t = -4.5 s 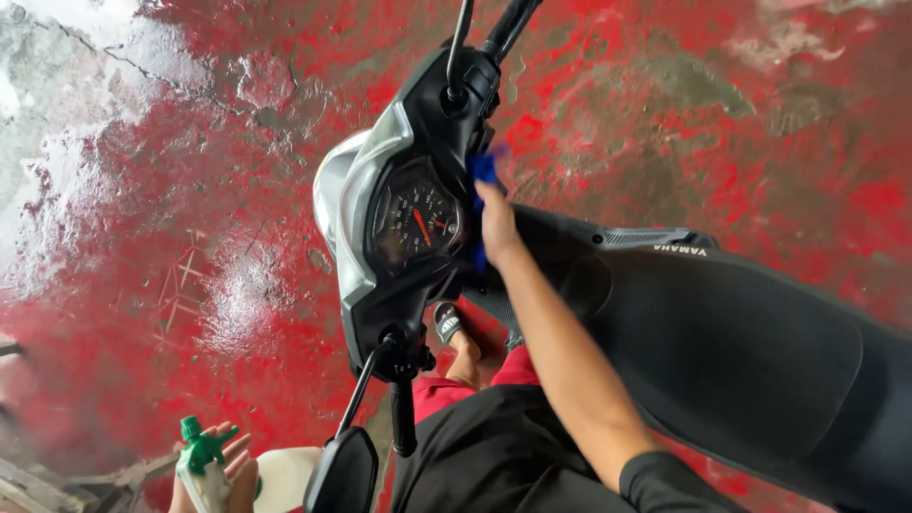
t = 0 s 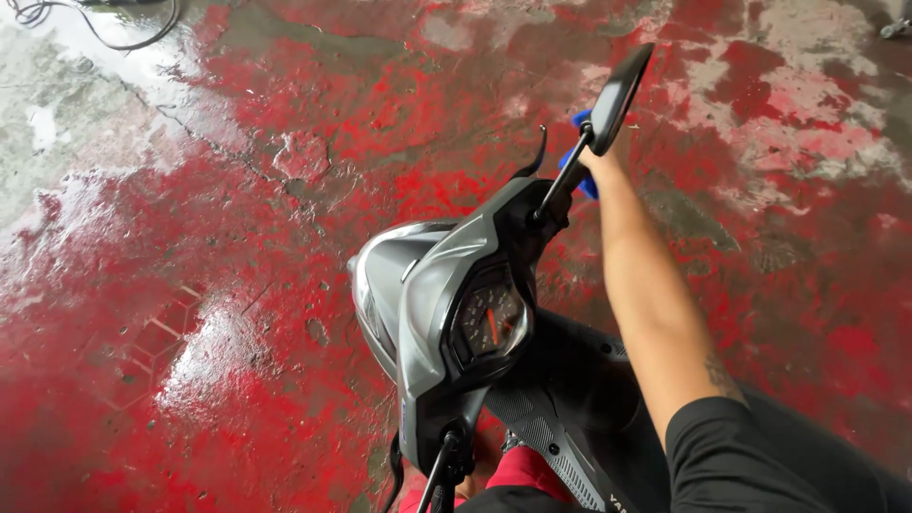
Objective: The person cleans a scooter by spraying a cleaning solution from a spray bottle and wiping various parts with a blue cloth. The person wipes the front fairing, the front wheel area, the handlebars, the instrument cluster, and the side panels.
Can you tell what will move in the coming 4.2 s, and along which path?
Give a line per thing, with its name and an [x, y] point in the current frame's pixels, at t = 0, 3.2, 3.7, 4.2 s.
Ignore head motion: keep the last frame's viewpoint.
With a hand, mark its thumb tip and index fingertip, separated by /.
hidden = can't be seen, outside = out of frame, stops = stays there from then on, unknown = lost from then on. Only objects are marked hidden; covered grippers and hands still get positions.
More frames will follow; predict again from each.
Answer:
blue cloth: [580, 157] [495, 329] [535, 284] [575, 441]
right hand: [583, 124]/[594, 132] [503, 378]/[473, 334] [533, 322]/[529, 274] [600, 428]/[589, 423]

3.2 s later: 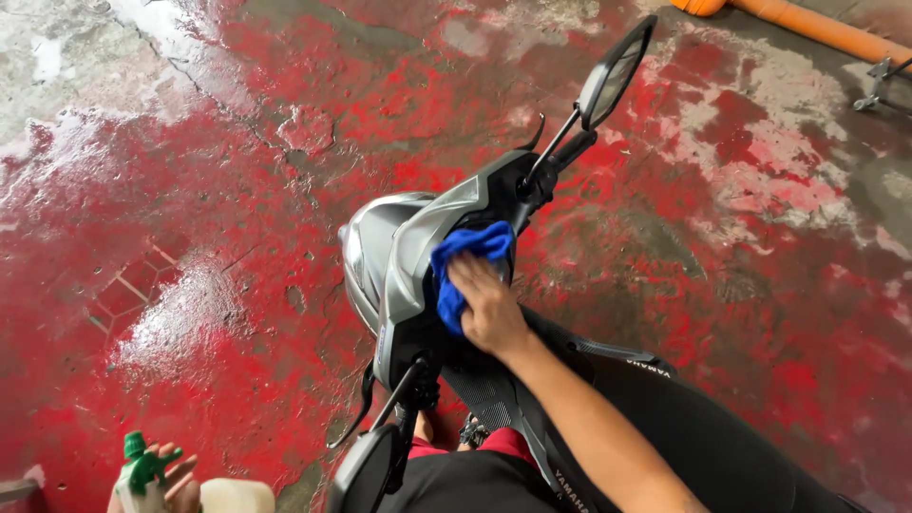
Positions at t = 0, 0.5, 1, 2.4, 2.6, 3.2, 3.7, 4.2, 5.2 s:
blue cloth: [467, 264] [510, 233] [524, 387] [497, 288] [511, 291] [477, 309] [487, 264] [455, 318] [481, 306]
white spray bottle with green nozzle: [178, 487] outside outside hidden [425, 419] [427, 418] [394, 417] [367, 417] [359, 407]
left hand: [183, 475]/[158, 447] outside/[166, 508] outside/[281, 496] unknown
right hand: [468, 309]/[447, 264] [502, 269]/[505, 223] [548, 377]/[540, 373] [479, 291]/[481, 287] [498, 291]/[505, 282] [451, 320]/[458, 296] [470, 255]/[502, 250] [438, 315]/[429, 307] [468, 298]/[485, 294]

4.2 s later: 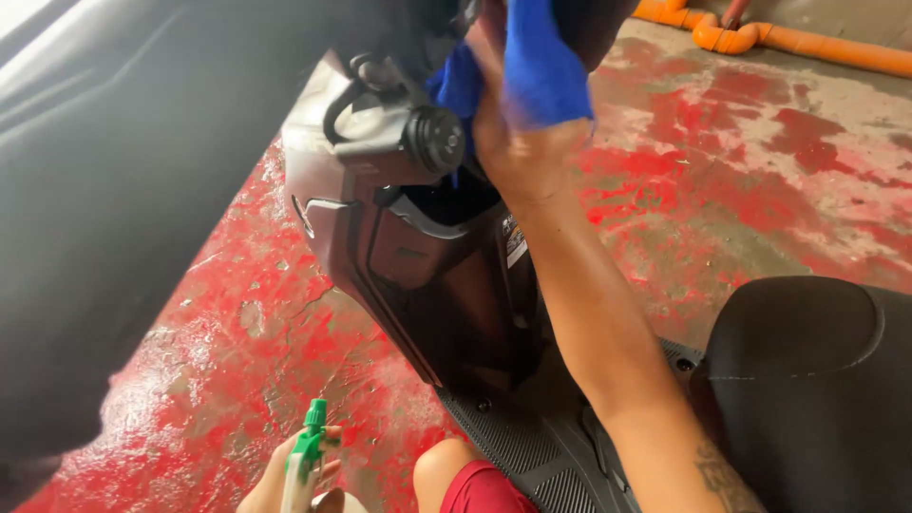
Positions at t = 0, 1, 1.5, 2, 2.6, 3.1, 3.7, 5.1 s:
blue cloth: [530, 74] [598, 46] [606, 71] [642, 31] [451, 142] [445, 248] [380, 192] [673, 124]
white spray bottle with green nozzle: [306, 467] [298, 456] [310, 441] [347, 456] [358, 458] [360, 458] [359, 466] [362, 443]
left hand: [333, 485]/[327, 434] [322, 485]/[315, 431] [342, 474]/[334, 421] [365, 458]/[364, 412] [374, 446]/[378, 406] [374, 439]/[381, 404] [371, 444]/[373, 422] [374, 428]/[378, 391]
right hand: [484, 65]/[462, 24] [561, 32]/outside [578, 96]/[567, 93] [548, 38]/[614, 34] [330, 163]/[331, 100] [423, 253]/[443, 194] [376, 237]/[368, 195] [675, 133]/[703, 110]

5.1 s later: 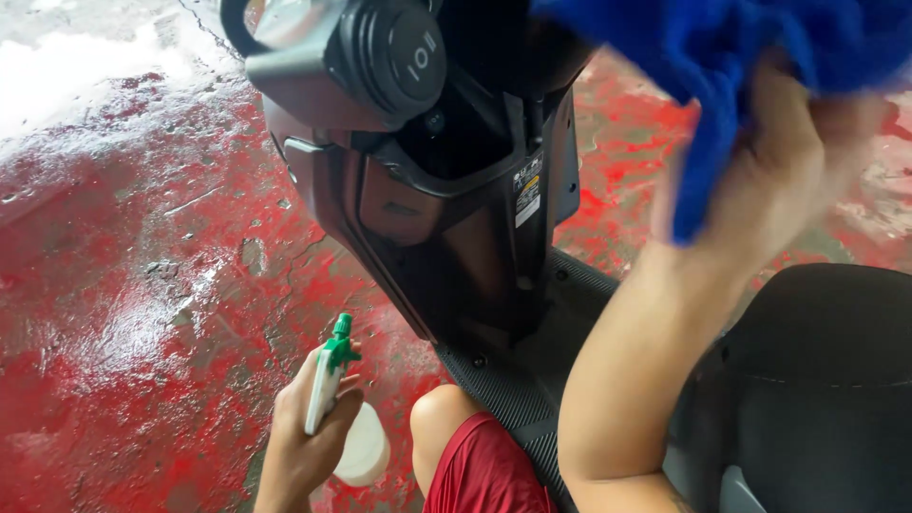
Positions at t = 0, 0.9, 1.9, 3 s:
blue cloth: [727, 64] [478, 80] [575, 93] [546, 99]
left hand: [353, 387]/[359, 350] [366, 387]/[373, 347] [342, 400]/[337, 355] [344, 392]/[342, 350]
right hand: [728, 77]/[772, 46] [491, 104]/[486, 86] [591, 31]/[599, 20] [585, 49]/[590, 39]

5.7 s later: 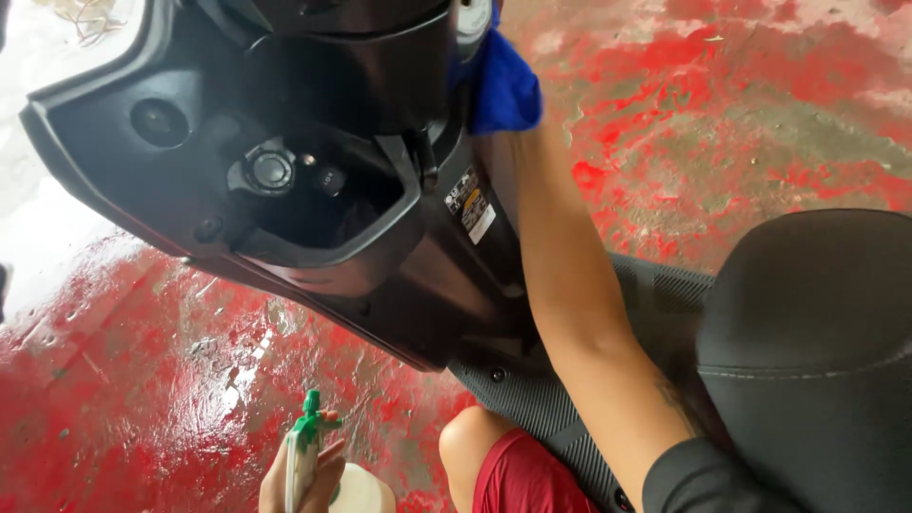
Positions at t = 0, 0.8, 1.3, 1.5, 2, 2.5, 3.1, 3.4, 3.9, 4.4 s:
blue cloth: [503, 88] [510, 227] [512, 207] [493, 171] [450, 135] [349, 118] [479, 175] [536, 137] [427, 212] [440, 217]
white spray bottle with green nozzle: [316, 465] [365, 462] [494, 414] [476, 416] [409, 477] [394, 479] [386, 479] [378, 479] [392, 461] [382, 463]
left hand: [338, 452]/[335, 418] [376, 463]/[360, 408] [505, 423]/[487, 386] [490, 427]/[469, 361] [424, 474]/[406, 412] [411, 472]/[400, 419] [398, 471]/[391, 425] [388, 471]/[384, 425] [408, 452]/[405, 410] [396, 457]/[390, 414]
right hand: outside [522, 207]/[514, 210] [503, 207]/[501, 210] [482, 175]/[480, 196] [459, 144]/[435, 125] [337, 171]/[301, 118] [434, 190]/[441, 204] [515, 128]/[509, 147] [420, 212]/[429, 190] [419, 183]/[421, 158]

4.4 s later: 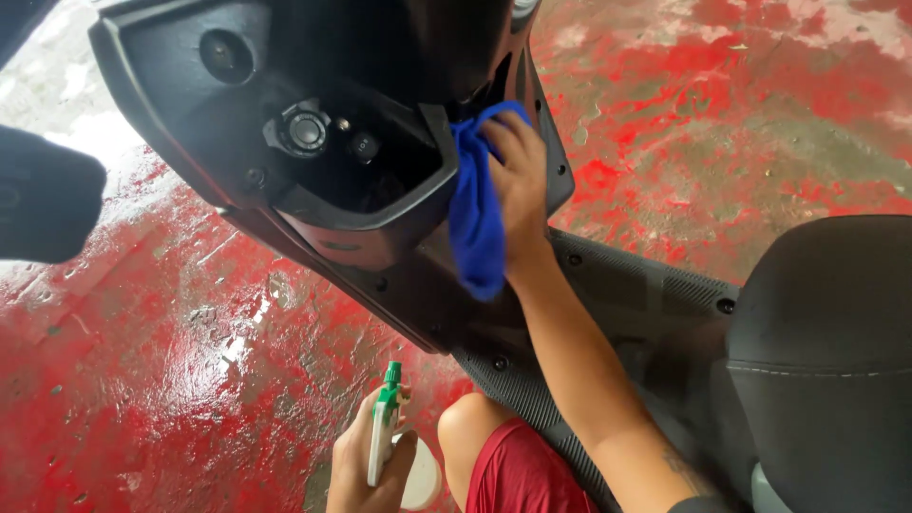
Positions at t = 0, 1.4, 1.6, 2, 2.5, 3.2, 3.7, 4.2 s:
blue cloth: [477, 200] [472, 190] [502, 275] [397, 256] [386, 257] [323, 276] [367, 200] [373, 195]
white spray bottle with green nozzle: [393, 439] [374, 465] [360, 451] [343, 419] [324, 384] [349, 382] [309, 378] [315, 374]
left hand: [407, 434]/[405, 392] [393, 457]/[389, 407] [376, 444]/[373, 395] [351, 406]/[359, 374] [336, 378]/[345, 358] [359, 372]/[366, 352] [313, 367]/[321, 344] [318, 363]/[328, 340]
right hand: [462, 163]/[464, 139] [466, 192]/[468, 189] [465, 285]/[501, 253] [338, 299]/[472, 179] [395, 271]/[395, 257] [340, 284]/[338, 264] [347, 197]/[360, 158] [354, 192]/[397, 158]

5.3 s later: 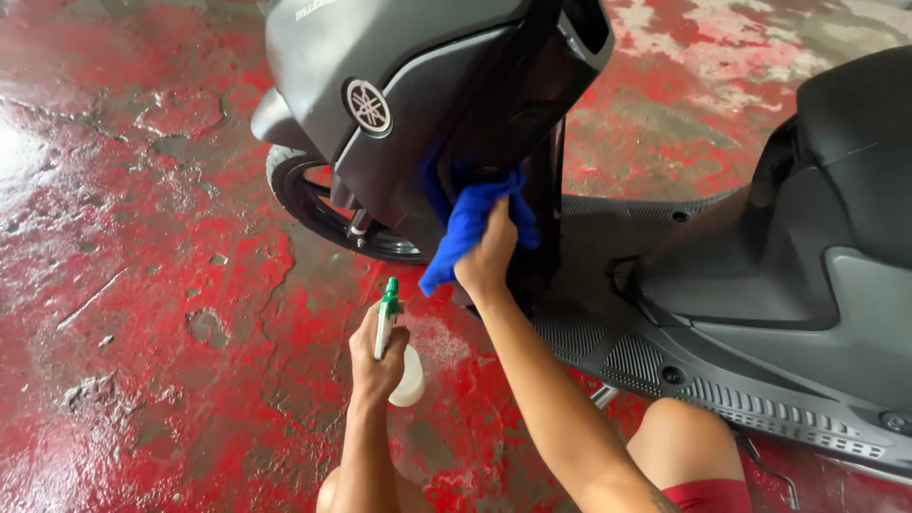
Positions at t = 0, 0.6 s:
white spray bottle with green nozzle: [395, 346] [368, 357]
left hand: [398, 337]/[398, 309] [374, 346]/[373, 319]
right hand: [465, 216]/[492, 182] [467, 220]/[465, 204]

